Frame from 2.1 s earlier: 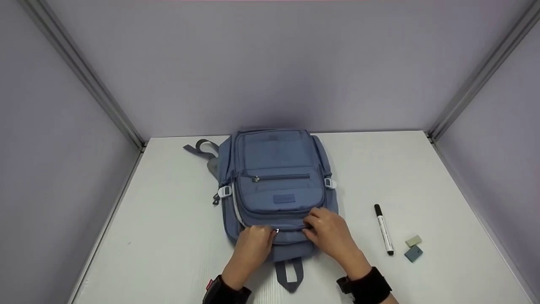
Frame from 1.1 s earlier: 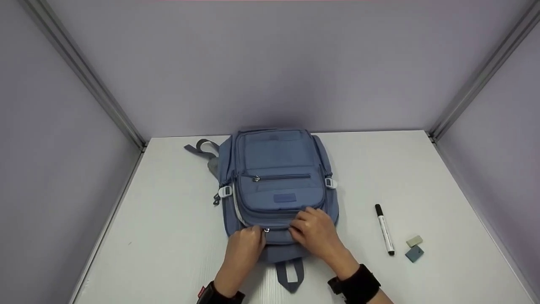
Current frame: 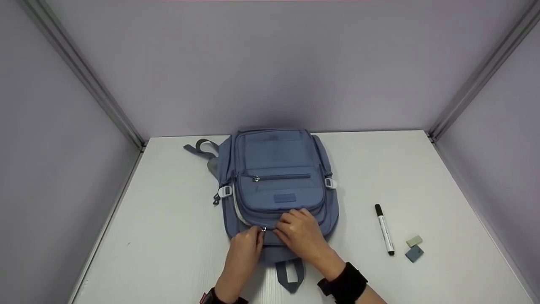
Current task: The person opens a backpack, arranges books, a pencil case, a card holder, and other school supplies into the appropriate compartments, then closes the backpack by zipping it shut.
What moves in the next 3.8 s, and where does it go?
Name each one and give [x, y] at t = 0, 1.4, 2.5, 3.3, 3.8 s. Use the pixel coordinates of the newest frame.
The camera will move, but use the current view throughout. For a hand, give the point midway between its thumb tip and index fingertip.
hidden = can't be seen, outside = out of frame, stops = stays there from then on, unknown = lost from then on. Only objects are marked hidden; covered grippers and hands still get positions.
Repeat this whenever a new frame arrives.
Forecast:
left hand: [260, 234] [229, 221] [224, 192] [224, 182] [225, 181]

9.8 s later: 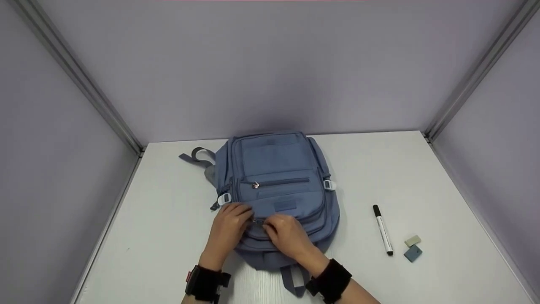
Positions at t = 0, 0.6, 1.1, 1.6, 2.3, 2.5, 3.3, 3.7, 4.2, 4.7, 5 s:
left hand: [250, 216] [251, 218] [251, 218] [251, 218] [278, 223] stops
right hand: [263, 226] [271, 229] [284, 230] [304, 228] [295, 229] [297, 229] [317, 223] [324, 215] [329, 208] [331, 194] [329, 187]

